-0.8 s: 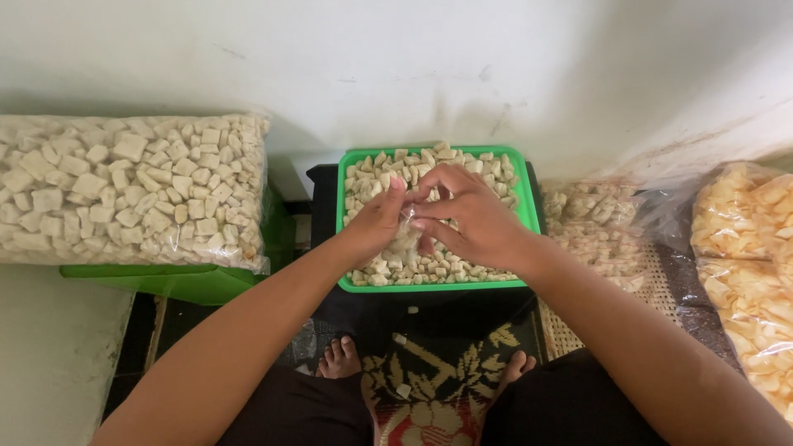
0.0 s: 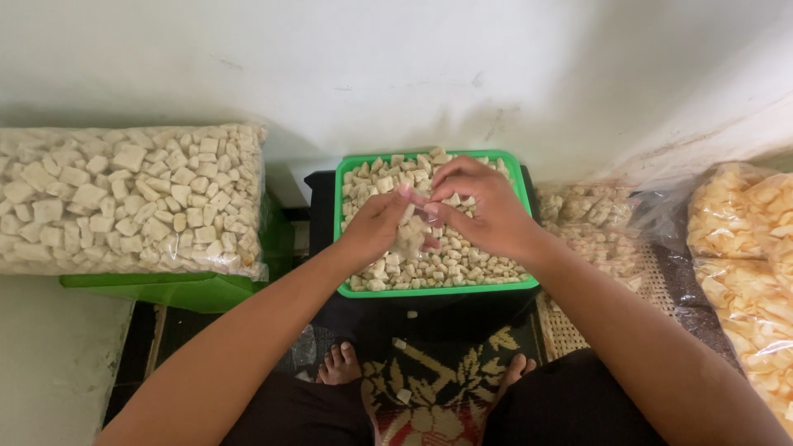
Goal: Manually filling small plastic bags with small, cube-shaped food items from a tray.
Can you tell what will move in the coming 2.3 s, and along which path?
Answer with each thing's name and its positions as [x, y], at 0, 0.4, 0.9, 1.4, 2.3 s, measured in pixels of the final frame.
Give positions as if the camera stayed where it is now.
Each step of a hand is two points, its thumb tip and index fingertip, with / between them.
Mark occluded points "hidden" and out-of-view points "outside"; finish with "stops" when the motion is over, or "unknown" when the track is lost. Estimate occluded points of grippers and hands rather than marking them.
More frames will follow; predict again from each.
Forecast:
small clear plastic bag of food cubes: [411, 230] [421, 216] [432, 225] [440, 221] [685, 204]
left hand: [418, 189]/[441, 211] [416, 193]/[419, 196] [423, 210]/[420, 207] [428, 206]/[426, 204] [610, 215]/[578, 226]
right hand: [430, 205]/[431, 205] [437, 203]/[440, 182] [450, 207]/[447, 205] [459, 205]/[459, 203] [637, 217]/[676, 206]

